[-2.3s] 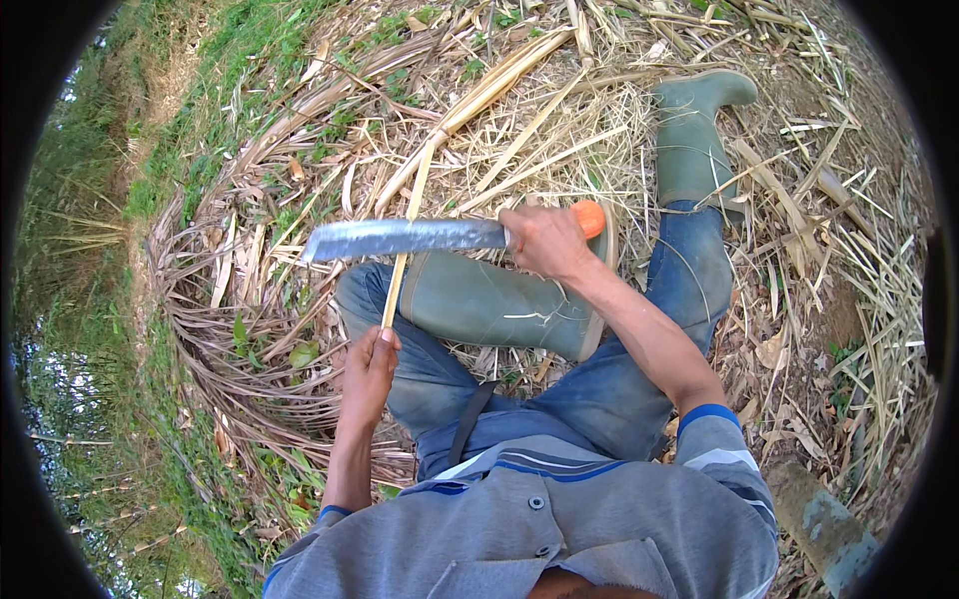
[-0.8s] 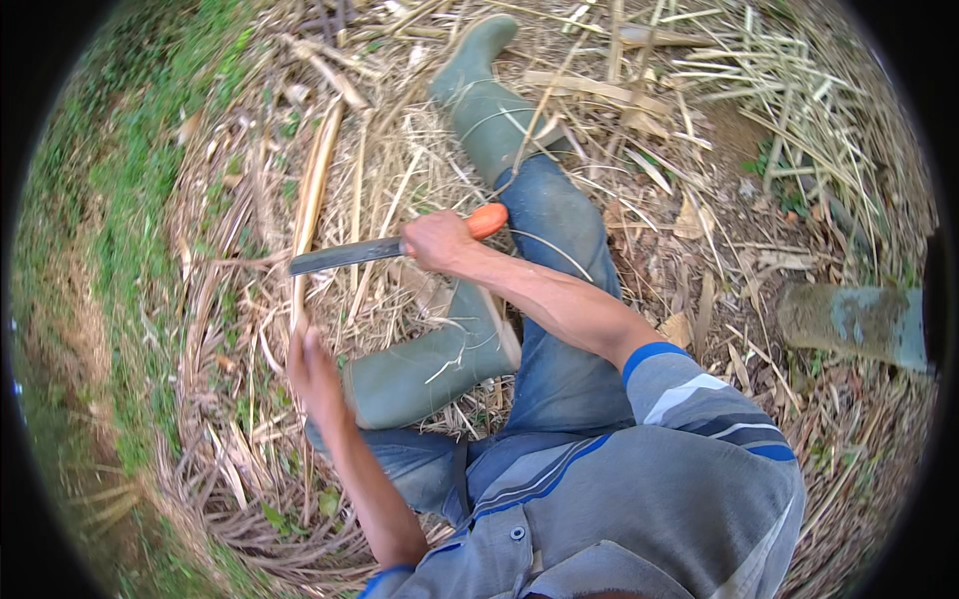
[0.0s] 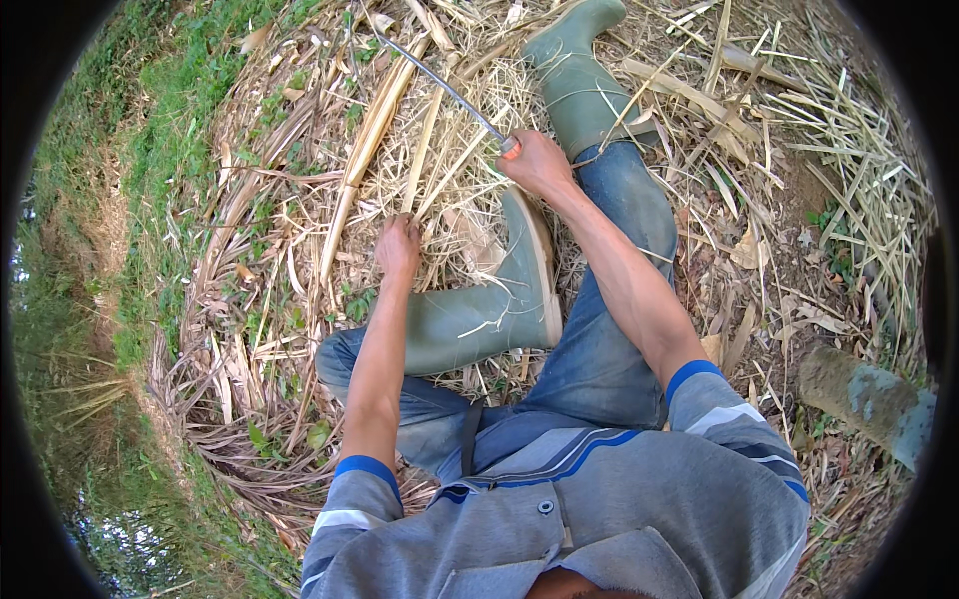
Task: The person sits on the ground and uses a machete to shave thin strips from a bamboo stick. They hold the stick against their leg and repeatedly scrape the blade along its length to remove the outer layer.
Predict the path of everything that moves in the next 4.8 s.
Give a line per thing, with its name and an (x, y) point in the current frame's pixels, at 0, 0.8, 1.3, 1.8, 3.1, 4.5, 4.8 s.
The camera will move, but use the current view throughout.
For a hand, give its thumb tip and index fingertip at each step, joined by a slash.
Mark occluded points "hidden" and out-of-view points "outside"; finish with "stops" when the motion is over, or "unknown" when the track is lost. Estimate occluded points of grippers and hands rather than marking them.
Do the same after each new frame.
machete with orange handle: (454, 94) (407, 190) (403, 217) (431, 90) (412, 92) (389, 296) (395, 207)
thin bamboo strip: (462, 160) (420, 123) (396, 167) (384, 258) (353, 310) (372, 316) (385, 338)
left hand: (413, 227)/(408, 217) (396, 194)/(403, 198) (386, 231)/(390, 242) (369, 353)/(389, 347) (365, 405)/(382, 404) (368, 349)/(375, 329) (384, 406)/(391, 377)
right hand: (506, 164)/(512, 156) (472, 200)/(475, 188) (465, 201)/(465, 193) (498, 134)/(500, 126) (483, 142)/(485, 132) (449, 267)/(440, 259) (461, 206)/(458, 198)

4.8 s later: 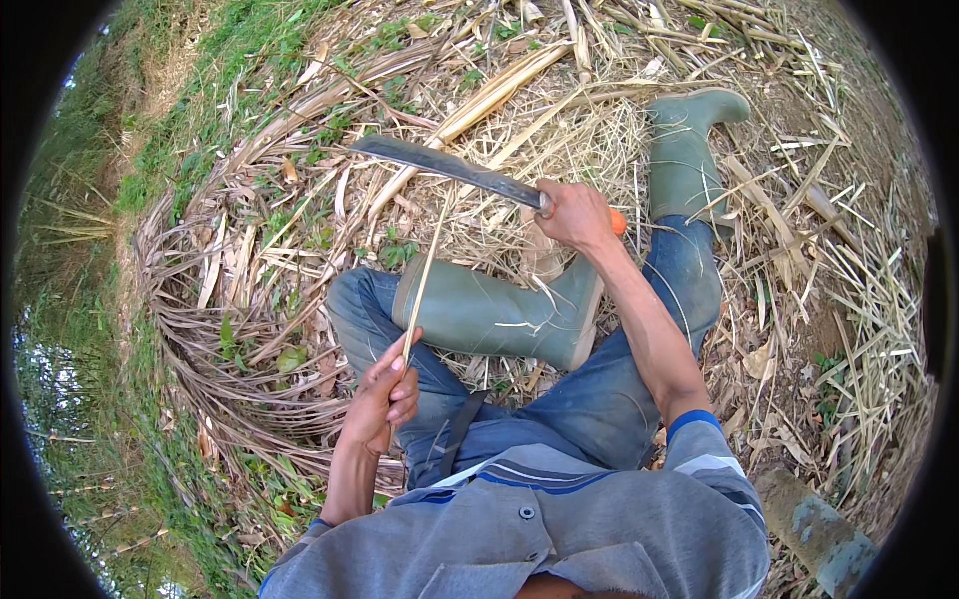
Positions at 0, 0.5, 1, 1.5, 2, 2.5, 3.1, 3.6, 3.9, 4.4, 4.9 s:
machete with orange handle: (487, 180) (494, 132) (543, 132) (526, 134) (458, 241) (447, 250) (534, 132) (441, 268) (470, 210) (453, 242) (475, 190)
thin bamboo strip: (420, 295) (373, 207) (426, 161) (457, 239) (422, 250) (410, 267) (372, 308) (405, 260) (407, 276) (400, 284) (400, 268)
left hand: (402, 360)/(415, 335) (406, 235)/(405, 225) (476, 233)/(472, 214) (393, 262)/(386, 275) (414, 264)/(424, 278) (403, 290)/(410, 306) (362, 360)/(376, 376) (393, 316)/(404, 324) (390, 332)/(399, 330) (385, 339)/(392, 329) (380, 342)/(387, 335)
right hand: (548, 209)/(547, 201) (505, 217)/(513, 206) (534, 200)/(549, 199) (536, 208)/(549, 196) (518, 259)/(516, 241) (517, 250)/(511, 238) (573, 192)/(574, 185) (500, 272)/(499, 262) (522, 236)/(524, 228) (520, 247)/(515, 240) (532, 219)/(528, 209)

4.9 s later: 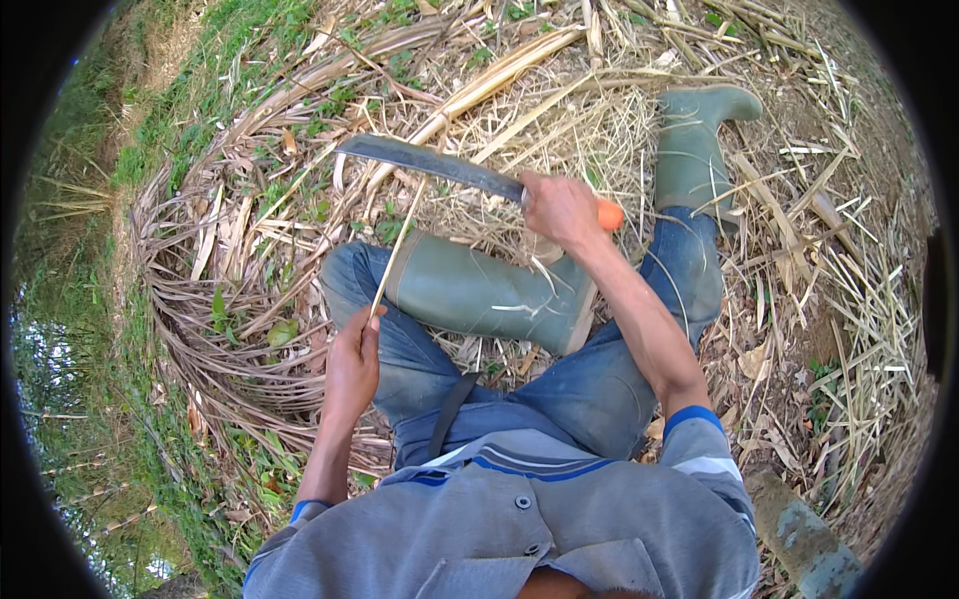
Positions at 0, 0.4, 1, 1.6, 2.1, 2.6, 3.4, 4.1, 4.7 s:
machete with orange handle: (477, 175) (499, 151) (442, 234) (467, 199) (451, 229) (542, 125) (527, 191) (587, 124) (603, 106)
thin bamboo strip: (396, 252) (380, 258) (403, 257) (400, 279) (404, 273) (333, 278) hidden hidden hidden
wider bamboo strip: (524, 121) (524, 121) (524, 121) (524, 121) (524, 121) (524, 121) (524, 121) (528, 117) (444, 106)
left hand: (372, 326)/(379, 320) (364, 325)/(375, 320) (387, 312)/(403, 311) (383, 333)/(407, 342) (383, 334)/(407, 344) (323, 391)/(343, 395) (794, 231)/(806, 187) (478, 164)/(473, 154) (438, 158)/(447, 153)
right hand: (533, 207)/(530, 198) (553, 194)/(555, 186) (514, 239)/(507, 228) (537, 220)/(534, 211) (522, 234)/(517, 223) (573, 184)/(571, 176) (571, 213)/(577, 207) (603, 188)/(612, 190) (599, 171)/(608, 168)

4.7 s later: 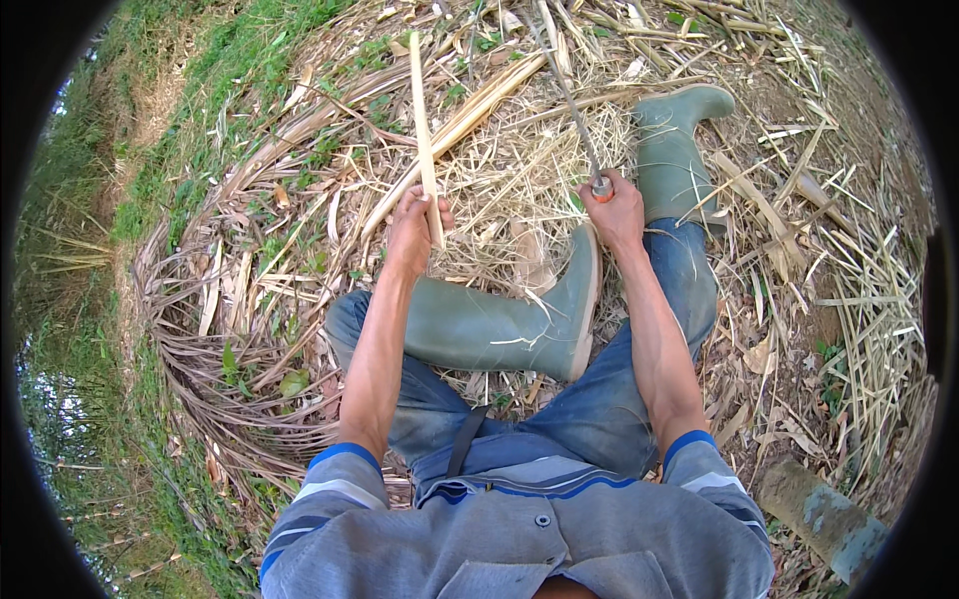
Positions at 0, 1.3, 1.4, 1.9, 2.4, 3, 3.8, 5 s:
machete with orange handle: (578, 123) (466, 231) (476, 215) (495, 168) (460, 241) (549, 113) (483, 168) (447, 248)
wider bamboo strip: (426, 142) (462, 203) (455, 216) (415, 270) (440, 262) (422, 330) (397, 262) (438, 211)
left hand: (426, 194)/(434, 188) (445, 252)/(452, 254) (439, 265)/(450, 259) (408, 319)/(432, 312) (429, 338)/(438, 355) (407, 425)/(416, 444) (390, 320)/(401, 335) (426, 246)/(441, 272)
right hand: (582, 188)/(591, 183) (535, 228)/(537, 220) (543, 219)/(543, 212) (557, 209)/(563, 197) (524, 251)/(522, 238) (579, 179)/(581, 172) (547, 211)/(550, 201) (517, 252)/(514, 240)

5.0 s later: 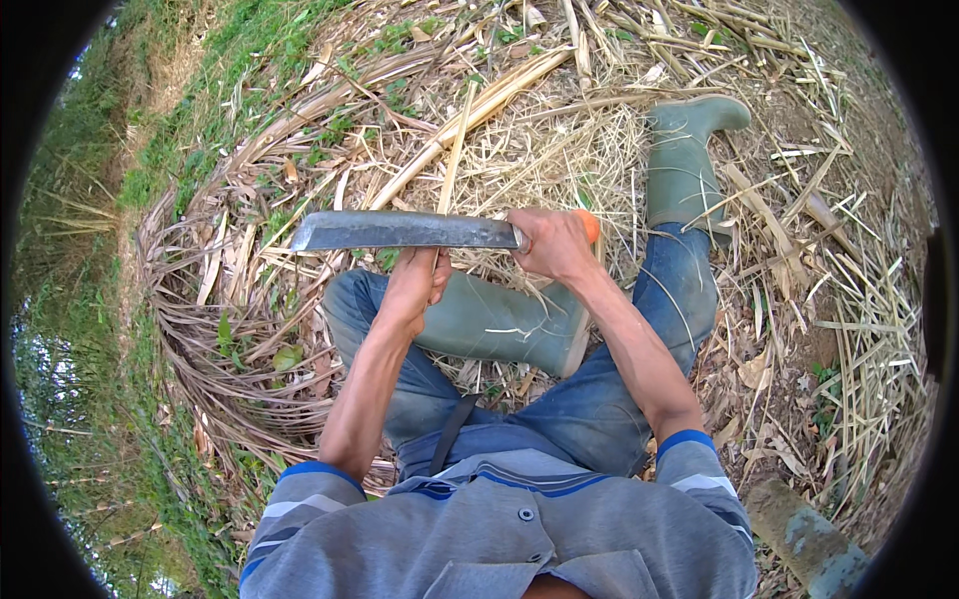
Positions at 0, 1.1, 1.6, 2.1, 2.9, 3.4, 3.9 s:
machete with orange handle: (453, 232) (520, 132) (480, 149) (543, 143) (461, 242) (474, 198) (445, 239)
wider bamboo strip: (447, 195) (378, 225) (442, 172) (478, 207) (442, 206) (450, 243) (437, 232)
left hand: (432, 228)/(445, 255) (387, 265)/(402, 268) (485, 185)/(479, 184) (401, 205)/(393, 181) (426, 254)/(436, 260) (434, 291)/(446, 303) (421, 292)/(433, 307)
right hand: (522, 242)/(520, 229) (547, 201)/(561, 191) (533, 222)/(543, 200) (563, 219)/(565, 206) (521, 255)/(521, 239) (531, 227)/(531, 213) (518, 228)/(511, 221)

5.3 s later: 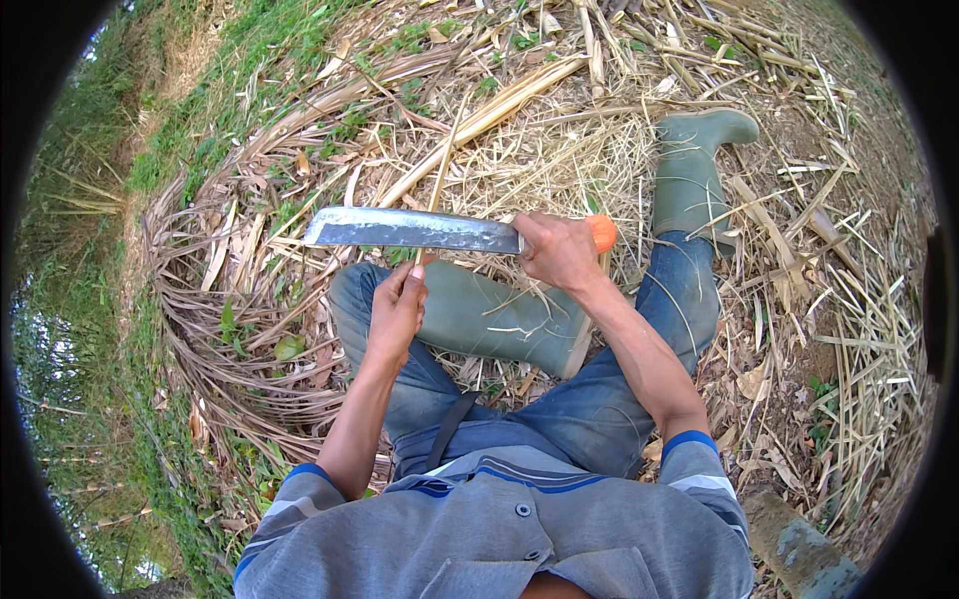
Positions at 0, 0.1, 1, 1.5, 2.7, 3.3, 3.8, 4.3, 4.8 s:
machete with orange handle: (462, 234) (462, 233) (483, 203) (538, 142) (470, 240) (517, 176) (558, 194) (462, 239) (554, 195)
wider bamboo strip: (433, 202) (436, 195) (428, 254) (409, 245) (442, 231) (375, 203) (463, 134) (481, 121) (421, 125)
left hand: (421, 268)/(428, 259) (419, 268)/(419, 257) (407, 297)/(407, 287) (387, 313)/(400, 311) (414, 288)/(429, 304) (359, 238)/(362, 249) (426, 152)/(420, 150) (476, 148)/(472, 146) (432, 154)/(443, 150)
right hand: (528, 245)/(527, 233) (529, 245)/(527, 233) (534, 223)/(534, 217) (574, 195)/(578, 186) (525, 250)/(520, 238) (566, 208)/(572, 201) (585, 205)/(594, 204) (339, 368)/(298, 306) (538, 199)/(546, 179)

